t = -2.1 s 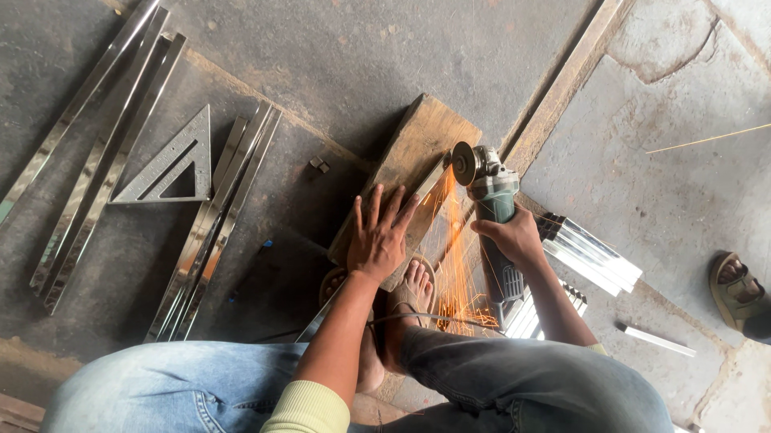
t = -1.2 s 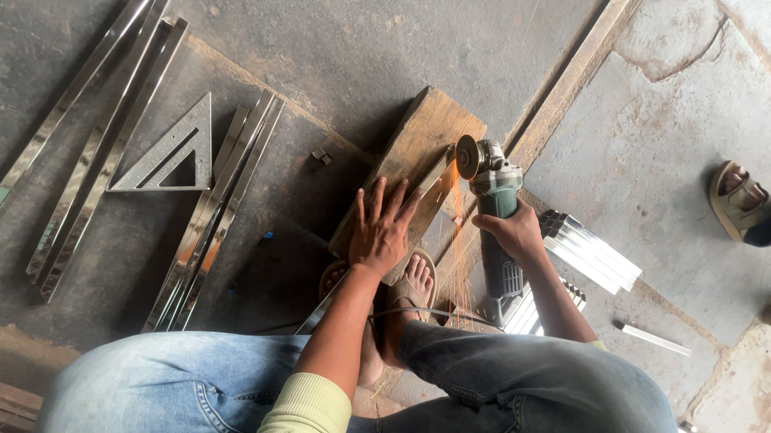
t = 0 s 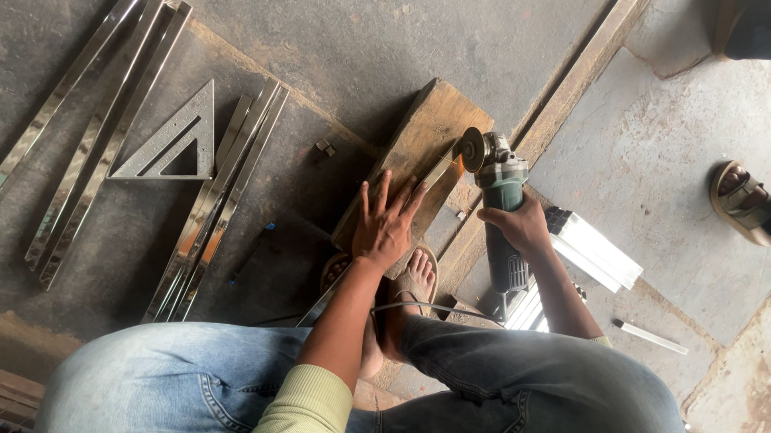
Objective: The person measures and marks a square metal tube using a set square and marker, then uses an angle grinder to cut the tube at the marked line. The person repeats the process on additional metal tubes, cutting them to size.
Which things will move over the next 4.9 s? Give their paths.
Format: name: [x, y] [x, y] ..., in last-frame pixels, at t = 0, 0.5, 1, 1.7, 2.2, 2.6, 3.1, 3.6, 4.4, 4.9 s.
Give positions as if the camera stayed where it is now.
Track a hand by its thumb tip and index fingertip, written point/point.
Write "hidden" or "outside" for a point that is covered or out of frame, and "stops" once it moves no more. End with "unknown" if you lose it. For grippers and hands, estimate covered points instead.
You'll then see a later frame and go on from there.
green angle grinder: [502, 206] [502, 203] [524, 204] [518, 226] [519, 227] [511, 235] [506, 225] stops
square steel tube: [373, 242] [373, 242] [372, 236] [353, 232] [301, 170] [276, 171] [270, 179] stops
left hand: [403, 219]/[425, 180] [402, 221]/[425, 182] [416, 208]/[426, 175] [404, 200]/[402, 177] [379, 161]/[397, 143] [357, 170]/[361, 160] [372, 151]/[356, 186] stops
right hand: [478, 213]/[495, 201] [477, 209]/[495, 197] [499, 214]/[515, 202] [490, 229]/[506, 218] [491, 235]/[507, 218] [489, 251]/[502, 233] [486, 250]/[501, 217] stops

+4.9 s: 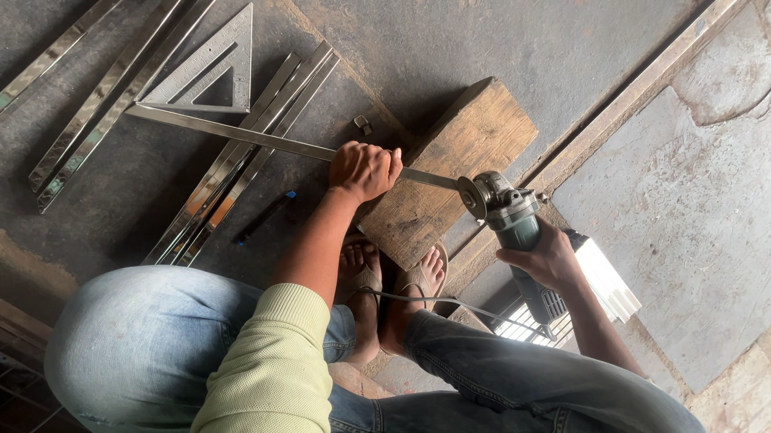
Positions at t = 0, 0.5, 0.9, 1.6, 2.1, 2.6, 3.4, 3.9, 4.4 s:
green angle grinder: [518, 233] [519, 233] [521, 232] [526, 233] [525, 236] [525, 236] [532, 233] [534, 233] [533, 226]
right hand: [497, 255]/[514, 226] [499, 255]/[516, 227] [500, 254]/[516, 226] [507, 258]/[521, 232] [505, 259]/[520, 232] [507, 259]/[521, 233] [519, 260]/[528, 236] [519, 260]/[531, 235] [517, 254]/[529, 230]

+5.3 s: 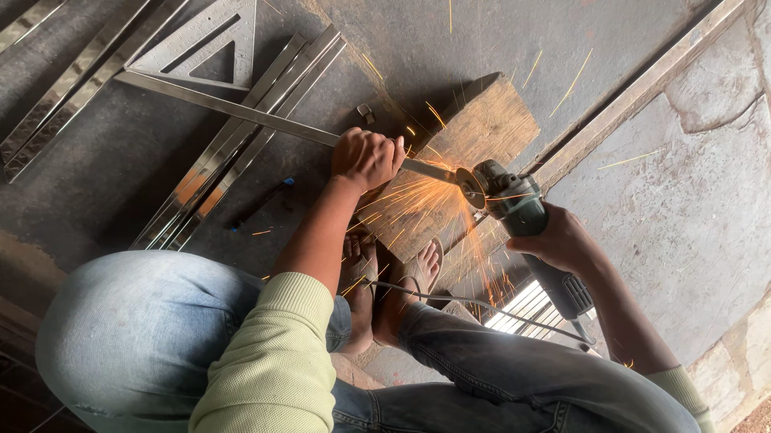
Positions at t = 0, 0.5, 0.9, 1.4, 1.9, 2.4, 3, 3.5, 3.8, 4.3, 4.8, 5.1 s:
green angle grinder: [526, 221] [529, 217] [528, 217] [528, 214] [526, 213] [526, 212] [522, 213] [527, 213] [542, 230] [534, 244] [526, 241] [517, 233]
square steel tube: [289, 126] [289, 126] [289, 126] [289, 127] [289, 126] [289, 126] [288, 126] [290, 125] [299, 126] [289, 114] [316, 178] [326, 183]
left hand: [407, 133]/[388, 160] [407, 132]/[388, 160] [408, 132]/[389, 159] [408, 131]/[389, 160] [406, 132]/[388, 161] [406, 131]/[387, 159] [406, 131]/[386, 161] [407, 129]/[386, 159] [413, 124]/[396, 133] [381, 136]/[350, 138] [398, 163]/[369, 169] [385, 160]/[351, 172]
right hand: [512, 247]/[524, 225] [515, 244]/[524, 223] [514, 246]/[525, 224] [515, 241]/[526, 221] [513, 241]/[524, 220] [508, 237]/[519, 216] [508, 241]/[520, 219] [511, 241]/[524, 220] [524, 252]/[537, 234] [511, 264]/[526, 247] [495, 251]/[522, 236] [481, 242]/[520, 219]

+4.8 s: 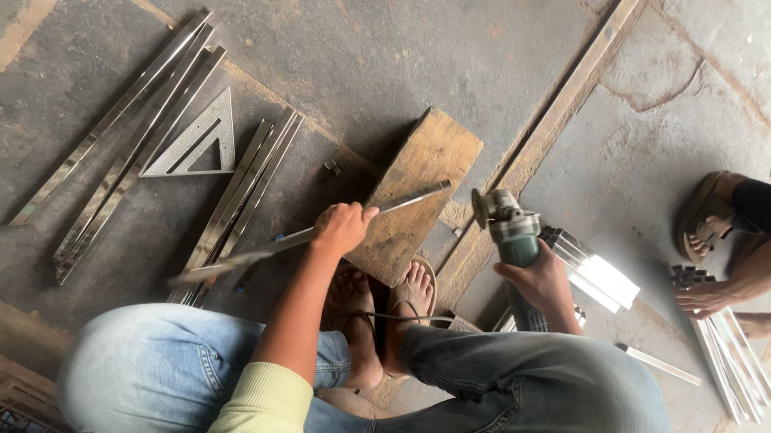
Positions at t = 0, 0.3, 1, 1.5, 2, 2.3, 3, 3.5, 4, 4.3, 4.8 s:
green angle grinder: [517, 247] [500, 240] [500, 240] [474, 242] [474, 241] [472, 240] [470, 240] [467, 236] [471, 238] [476, 247] [472, 231]
square steel tube: [313, 233] [322, 236] [330, 245] [346, 258] [347, 259] stops
left hand: [381, 204]/[360, 216] [368, 204]/[345, 222] [377, 219]/[350, 232] [378, 240]/[355, 251] stops
right hand: [487, 263]/[514, 244] [467, 255]/[501, 227] [475, 253]/[510, 230] [456, 255]/[491, 227] [458, 254]/[489, 229] [454, 248]/[487, 229] [443, 232]/[489, 215] [442, 229]/[488, 203] [449, 240]/[490, 217] [447, 253]/[494, 225] [451, 239]/[492, 208]

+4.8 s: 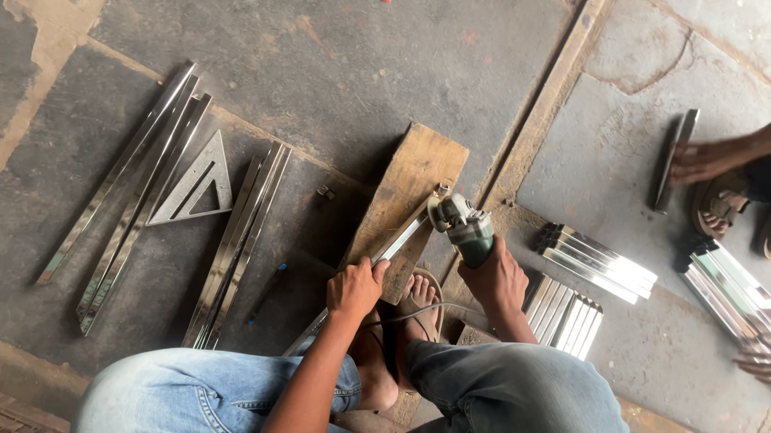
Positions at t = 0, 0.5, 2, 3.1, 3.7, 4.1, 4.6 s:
green angle grinder: [471, 238] [503, 254] [494, 250] [478, 256] [510, 259] [487, 246] [457, 223]
square steel tube: [360, 277] [342, 275] [322, 280] [330, 283] [327, 276] [330, 273] [335, 273]
left hand: [387, 258]/[367, 272] [379, 255]/[361, 266] [351, 251]/[333, 279] [351, 248]/[340, 283] [350, 256]/[345, 269] [355, 253]/[351, 273] [359, 250]/[355, 275]
right hand: [450, 248]/[488, 213] [483, 270]/[519, 239] [492, 269]/[514, 231] [476, 273]/[495, 232] [495, 284]/[527, 253] [468, 266]/[502, 232] [440, 237]/[477, 189]

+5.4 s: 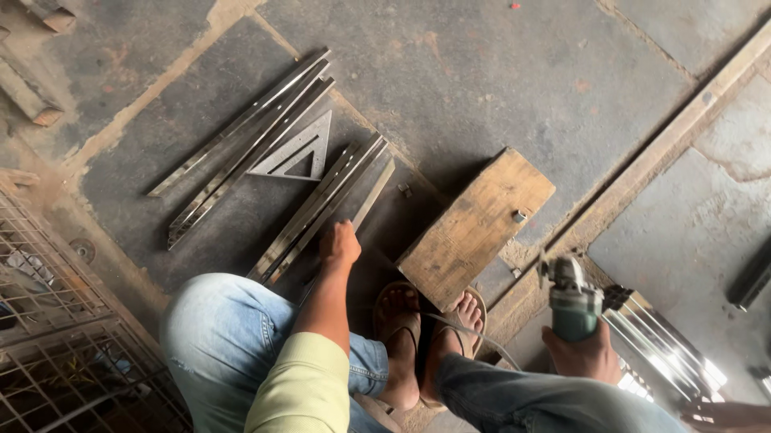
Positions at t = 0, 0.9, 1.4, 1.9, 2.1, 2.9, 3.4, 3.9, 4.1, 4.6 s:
green angle grinder: [573, 307] [587, 328] [565, 313] [559, 307] [562, 304] [544, 293] [539, 281] [539, 282] [540, 282] [547, 285]
square steel tube: [319, 206] [348, 200] [369, 253] [391, 259] [404, 278] [410, 296] stops
left hand: [351, 229]/[349, 223] [364, 190]/[364, 176] [411, 249]/[391, 248] [426, 247]/[402, 247] [432, 265]/[395, 246] [436, 283]/[415, 306] [443, 283]/[419, 300] stops
right hand: [543, 325]/[585, 318] [552, 342]/[592, 340] [532, 328]/[566, 320] [526, 321]/[559, 312] [528, 315]/[563, 302] [509, 293]/[536, 277] [497, 280]/[529, 263] [500, 281]/[530, 267] [500, 281]/[528, 266] [519, 297]/[542, 282]

